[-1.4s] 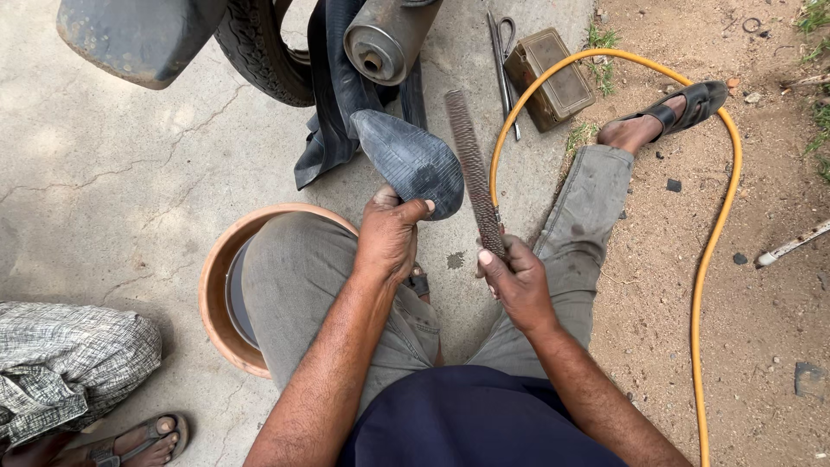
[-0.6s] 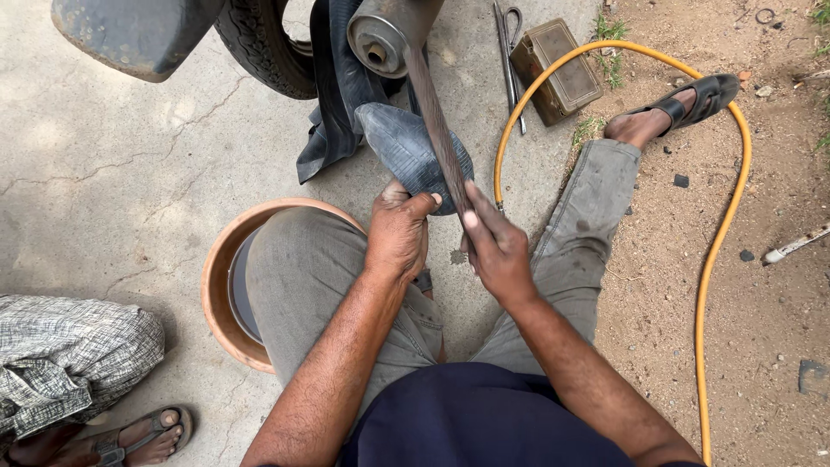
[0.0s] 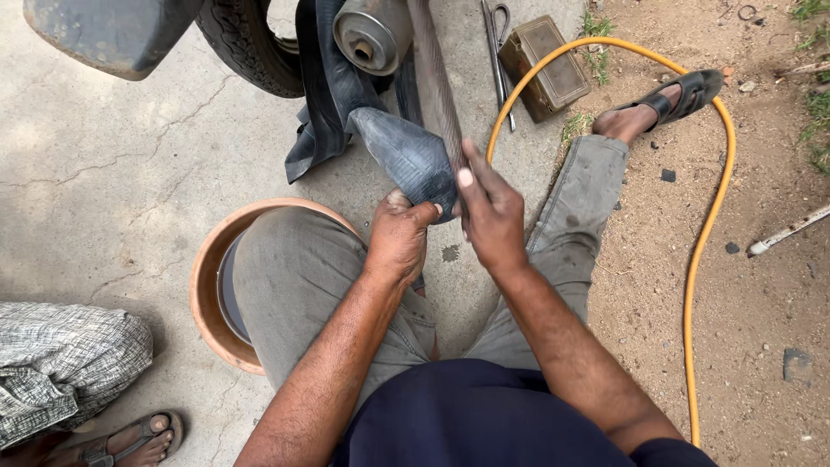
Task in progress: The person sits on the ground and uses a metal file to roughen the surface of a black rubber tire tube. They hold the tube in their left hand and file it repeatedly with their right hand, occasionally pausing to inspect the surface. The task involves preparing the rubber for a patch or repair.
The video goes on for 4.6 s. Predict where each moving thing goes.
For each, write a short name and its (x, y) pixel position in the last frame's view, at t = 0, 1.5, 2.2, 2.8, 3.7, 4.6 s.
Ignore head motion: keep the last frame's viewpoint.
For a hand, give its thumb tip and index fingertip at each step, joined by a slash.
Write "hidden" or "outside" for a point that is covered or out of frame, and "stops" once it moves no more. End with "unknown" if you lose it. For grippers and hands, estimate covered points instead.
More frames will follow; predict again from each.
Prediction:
metal rasp file: (438, 91) (457, 199) (456, 115) (470, 97) (462, 196) (474, 199)
left hand: (439, 206)/(438, 175) (440, 201)/(442, 175) (449, 205)/(447, 183) (453, 206)/(451, 195) (451, 202)/(445, 201) (445, 203)/(443, 183)
right hand: (467, 184)/(472, 152) (477, 261)/(479, 230) (472, 199)/(480, 165) (481, 191)/(488, 157) (478, 264)/(479, 230) (495, 256)/(494, 225)

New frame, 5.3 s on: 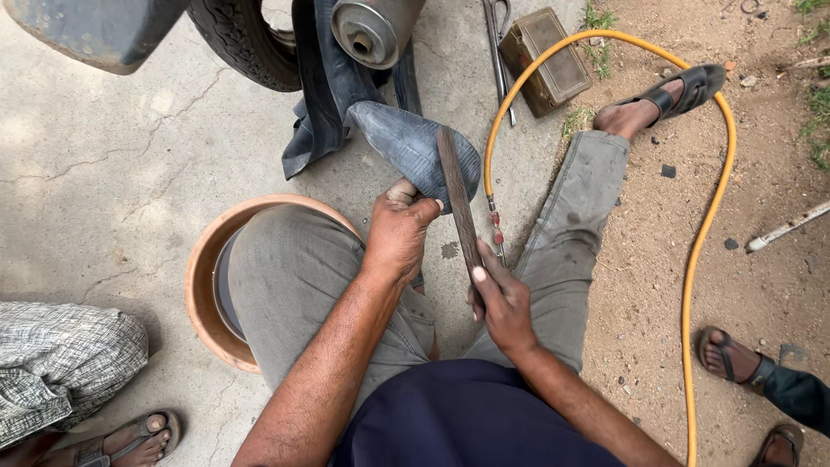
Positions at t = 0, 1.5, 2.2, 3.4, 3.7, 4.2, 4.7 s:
black rubber inner tube: (386, 134) (392, 136) (396, 136) (425, 139) stops
metal rasp file: (460, 215) (472, 222) (476, 220) (523, 143) (505, 233) (508, 235) (520, 220)
left hand: (440, 206)/(444, 180) (442, 206)/(440, 175) (458, 201)/(459, 181) (495, 201)/(496, 184) stops
right hand: (477, 269)/(477, 235) (493, 272)/(492, 241) (493, 279)/(498, 245) (518, 201)/(528, 173) (510, 282)/(513, 251) (511, 285)/(517, 255) (530, 277)/(534, 246)

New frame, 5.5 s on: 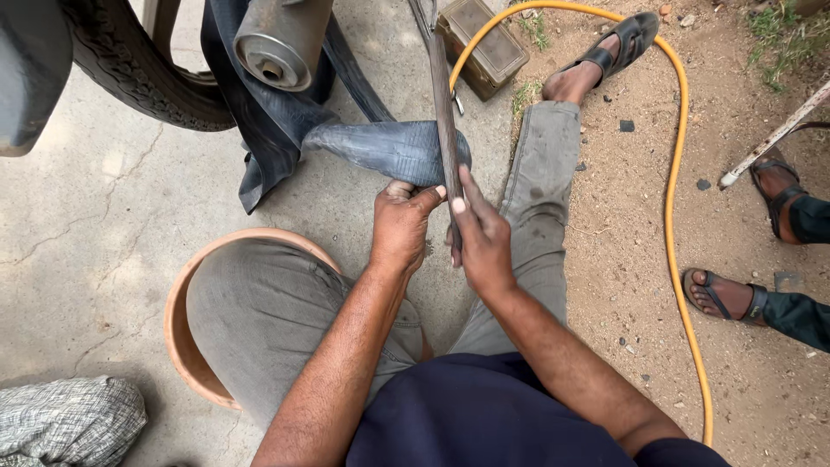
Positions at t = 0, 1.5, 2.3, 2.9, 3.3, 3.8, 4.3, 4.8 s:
metal rasp file: (446, 136) (455, 209) (448, 127) (454, 139) (438, 124) (443, 149) (487, 159) (464, 134)
left hand: (442, 187)/(440, 175) (438, 199)/(438, 183) (435, 197)/(431, 178) (434, 192)/(428, 177) (434, 192)/(433, 178) (438, 194)/(435, 179) (403, 166)/(426, 169) (391, 163)/(416, 168)
right hand: (458, 207)/(464, 173) (468, 264)/(470, 230) (463, 197)/(469, 164) (468, 212)/(474, 177) (451, 195)/(458, 160) (457, 216)/(464, 183) (471, 217)/(462, 221) (437, 178)/(446, 196)

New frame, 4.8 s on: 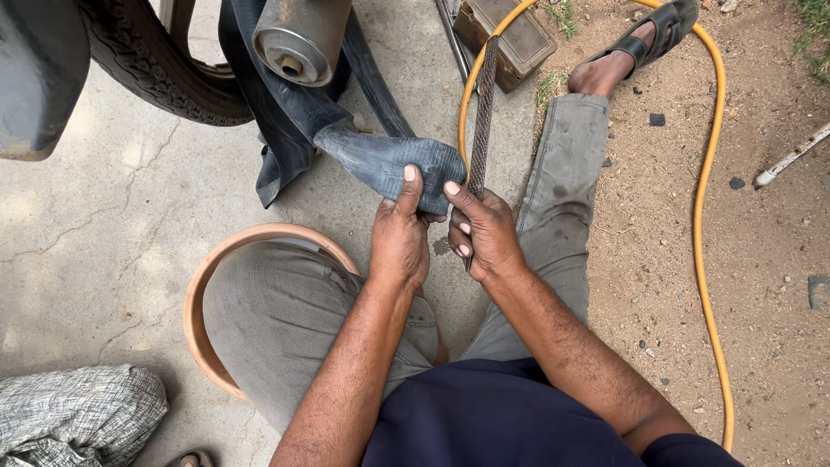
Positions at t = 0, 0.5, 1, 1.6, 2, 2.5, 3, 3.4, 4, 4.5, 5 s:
black rubber inner tube: (359, 153) (358, 155) (326, 152) (310, 149) (327, 155) (295, 140) (292, 162) (310, 162) (298, 155) (319, 154) (331, 154)
metal rasp file: (481, 140) (483, 133) (531, 150) (479, 137) (489, 135) (459, 159) (446, 175) (479, 125) (494, 121) (468, 138) (472, 126)
left hand: (406, 170)/(431, 174) (405, 171)/(429, 174) (348, 183)/(379, 186) (356, 178)/(370, 208) (348, 179)/(371, 184) (341, 180)/(338, 187) (300, 163)/(315, 161) (353, 199)/(381, 189) (319, 179)/(340, 180) (339, 179)/(365, 195) (366, 190)/(386, 187)
right hand: (453, 184)/(461, 203) (453, 185)/(457, 195) (465, 195)/(454, 175) (410, 189)/(417, 176) (430, 203)/(435, 193) (422, 218)/(423, 209) (400, 219)/(409, 228) (428, 178)/(432, 193) (440, 173)/(436, 180) (420, 195)/(421, 191) (429, 183)/(430, 182)

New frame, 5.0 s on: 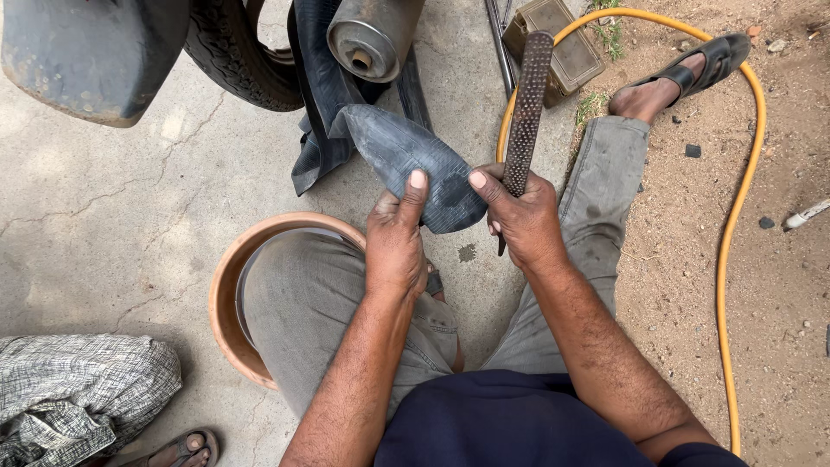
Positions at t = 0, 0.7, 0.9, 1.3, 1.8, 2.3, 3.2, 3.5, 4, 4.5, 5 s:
black rubber inner tube: (383, 140) (397, 149) (398, 150) (401, 152) (401, 146) (400, 139) (388, 140) (378, 139) (385, 153) (400, 170) (401, 151)
metal rasp file: (524, 127) (537, 116) (538, 111) (533, 110) (554, 107) (560, 109) (540, 116) (529, 115) (533, 136) (544, 173) (531, 98)
left hand: (416, 179)/(431, 178) (468, 221)/(460, 191) (470, 223)/(463, 195) (468, 224)/(464, 197) (466, 227)/(462, 189) (461, 220)/(457, 195) (450, 200)/(456, 188) (434, 186)/(449, 182) (443, 201)/(459, 198) (447, 217)/(480, 210) (469, 222)/(464, 197)
right hand: (476, 178)/(474, 178) (493, 165)/(494, 172) (492, 163)/(491, 172) (488, 164)/(487, 171) (501, 165)/(497, 169) (503, 162)/(499, 170) (490, 169)/(489, 173) (480, 167)/(483, 172) (490, 190)/(491, 189) (512, 214)/(514, 211) (497, 156)/(500, 165)

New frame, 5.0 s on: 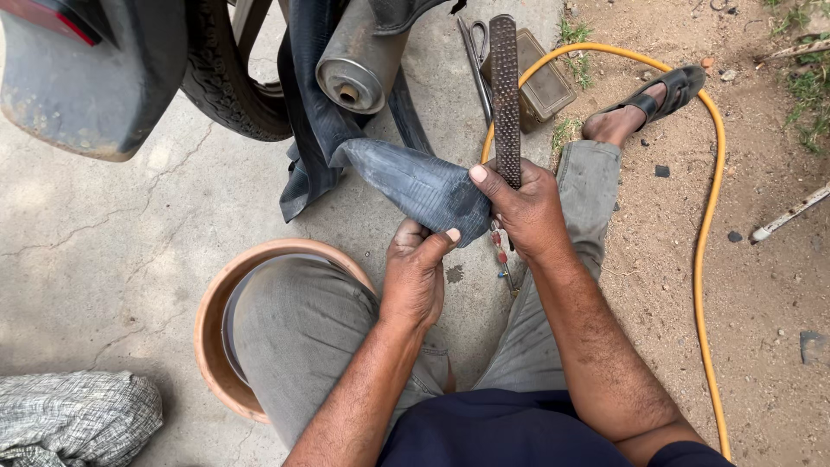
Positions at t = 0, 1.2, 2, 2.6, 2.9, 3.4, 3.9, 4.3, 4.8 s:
black rubber inner tube: (385, 169) (382, 171) (377, 171) (370, 174) stops
metal rasp file: (506, 117) (493, 123) (496, 114) (480, 119) (489, 114) (490, 108) (490, 101) (483, 99) (483, 97)
left hand: (453, 234)/(448, 211) (450, 236)/(448, 213) (448, 231)/(445, 202) (444, 227)/(445, 201) stops
right hand: (476, 170)/(480, 180) (467, 174)/(474, 184) (468, 168)/(469, 177) (455, 174)/(459, 173) (455, 170)/(459, 173) (457, 166)/(461, 168) (458, 161)/(463, 164) (451, 159)/(459, 163) (449, 159)/(458, 161)

